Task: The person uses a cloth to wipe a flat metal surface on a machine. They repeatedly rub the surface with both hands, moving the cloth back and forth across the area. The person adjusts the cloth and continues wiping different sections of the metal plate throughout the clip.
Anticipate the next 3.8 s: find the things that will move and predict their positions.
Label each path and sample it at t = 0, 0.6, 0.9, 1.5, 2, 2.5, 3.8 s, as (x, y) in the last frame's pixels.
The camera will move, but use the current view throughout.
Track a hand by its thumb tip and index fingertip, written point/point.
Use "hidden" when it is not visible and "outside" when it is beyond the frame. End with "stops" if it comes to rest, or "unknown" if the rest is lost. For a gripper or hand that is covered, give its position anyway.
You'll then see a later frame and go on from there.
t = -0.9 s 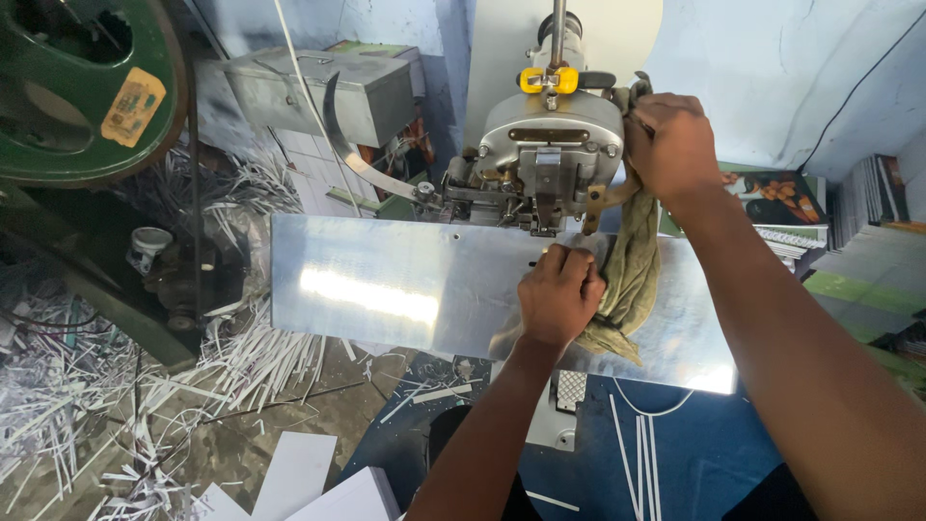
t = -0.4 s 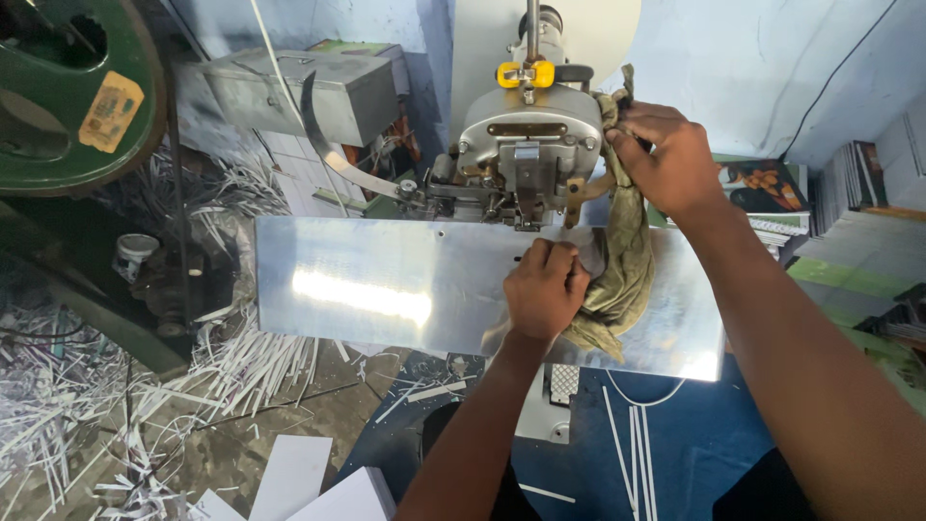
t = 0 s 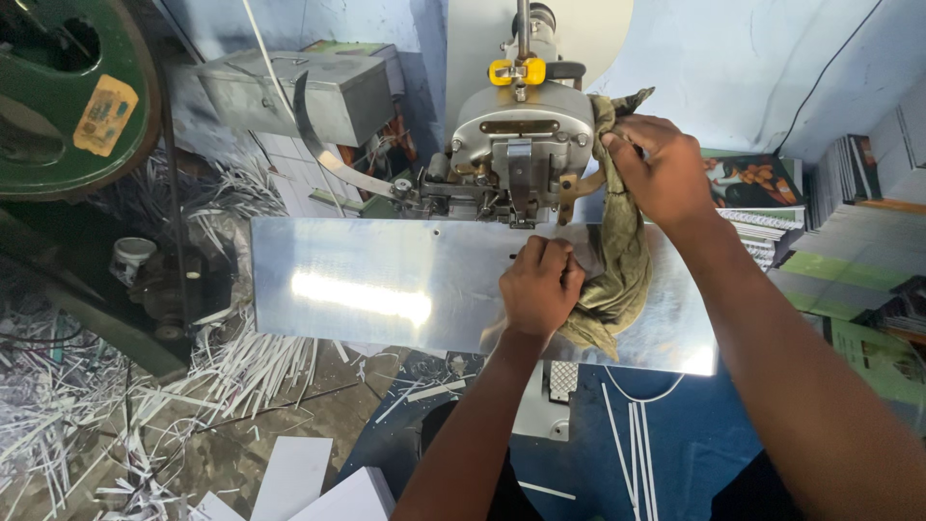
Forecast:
olive green cloth: (621, 246) (617, 248) (614, 251) (601, 256) (597, 257) (589, 257) (587, 252)
right hand: (609, 141)/(614, 127) (608, 158)/(615, 150) (608, 165)/(620, 163) (594, 175)/(604, 168) (596, 181)/(598, 173) (596, 199)/(589, 180) (599, 183)/(599, 176)

